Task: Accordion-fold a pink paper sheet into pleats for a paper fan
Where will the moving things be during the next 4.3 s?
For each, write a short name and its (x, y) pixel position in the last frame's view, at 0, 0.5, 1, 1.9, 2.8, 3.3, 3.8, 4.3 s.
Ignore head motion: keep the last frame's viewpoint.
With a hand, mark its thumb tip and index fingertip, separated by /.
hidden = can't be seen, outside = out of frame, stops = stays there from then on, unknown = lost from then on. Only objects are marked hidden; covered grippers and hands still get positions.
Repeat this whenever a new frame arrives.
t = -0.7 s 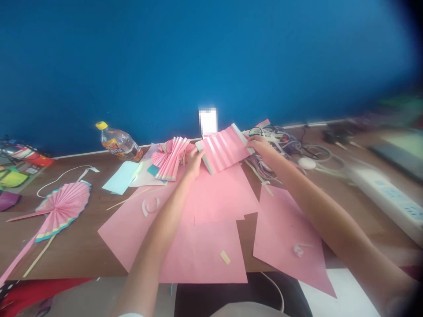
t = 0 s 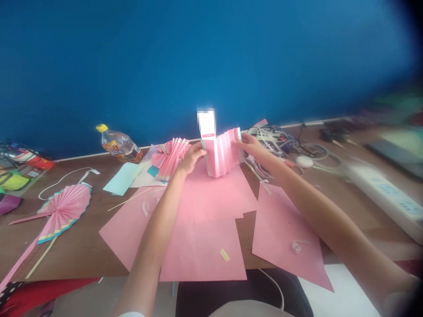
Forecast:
pleated pink paper sheet: (223, 153) (217, 144) (218, 159) (218, 155) (218, 157) (216, 160) (215, 162) (214, 164)
left hand: (208, 152)/(212, 147) (197, 148)/(198, 146) (203, 172)/(203, 166) (229, 170)/(228, 169) (210, 170)/(211, 171) (203, 175)/(208, 176) (210, 178)/(211, 178) (207, 180)/(203, 183)
right hand: (232, 142)/(235, 141) (242, 142)/(241, 141) (241, 166)/(235, 163) (244, 164)/(240, 168) (248, 165)/(245, 167) (236, 171)/(236, 171) (235, 173)/(233, 175) (230, 173)/(231, 176)

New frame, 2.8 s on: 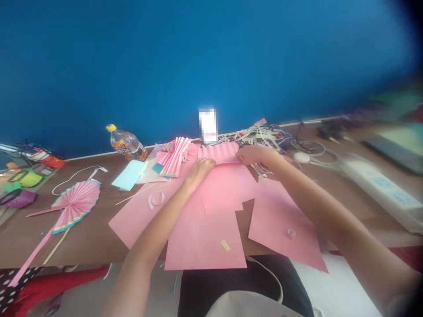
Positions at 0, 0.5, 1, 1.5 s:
left hand: (211, 167)/(213, 168) (205, 171)/(210, 172) (211, 174)/(212, 174) (209, 175)/(205, 179)
right hand: (248, 162)/(245, 164) (237, 167)/(237, 167) (235, 169)/(233, 171) (231, 169)/(232, 172)

